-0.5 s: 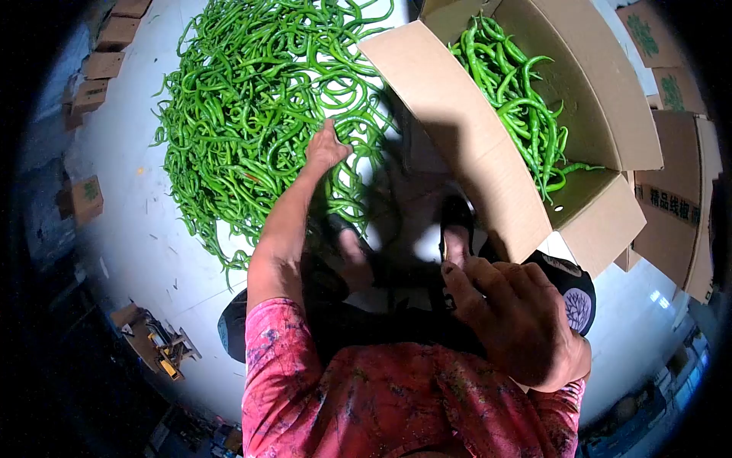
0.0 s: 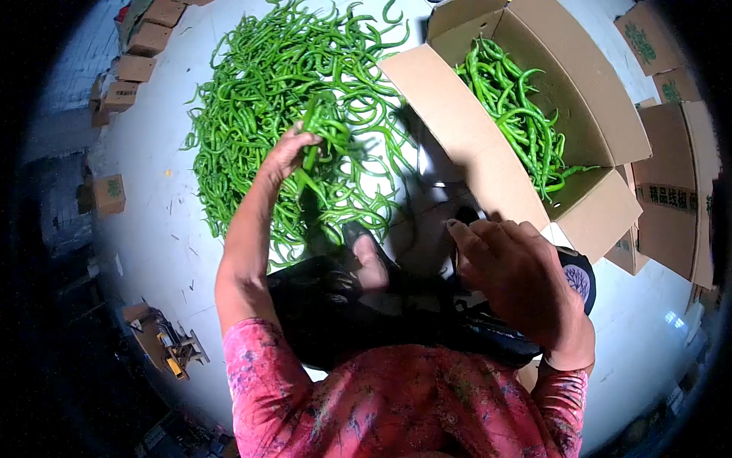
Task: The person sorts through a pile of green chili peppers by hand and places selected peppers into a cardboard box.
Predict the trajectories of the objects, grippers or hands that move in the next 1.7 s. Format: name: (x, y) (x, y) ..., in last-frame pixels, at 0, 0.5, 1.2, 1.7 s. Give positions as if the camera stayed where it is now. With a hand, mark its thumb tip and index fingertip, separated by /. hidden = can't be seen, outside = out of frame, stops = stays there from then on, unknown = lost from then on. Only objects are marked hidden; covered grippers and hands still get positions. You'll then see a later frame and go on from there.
bunch of green chili peppers: (319, 133) (246, 181) (325, 229) (337, 239)
left hand: (318, 137)/(318, 124) (226, 167)/(250, 156) (322, 228)/(320, 183) (346, 245)/(329, 182)
right hand: (483, 269)/(469, 235) (454, 262)/(443, 223) (375, 277)/(357, 253) (370, 271)/(373, 261)

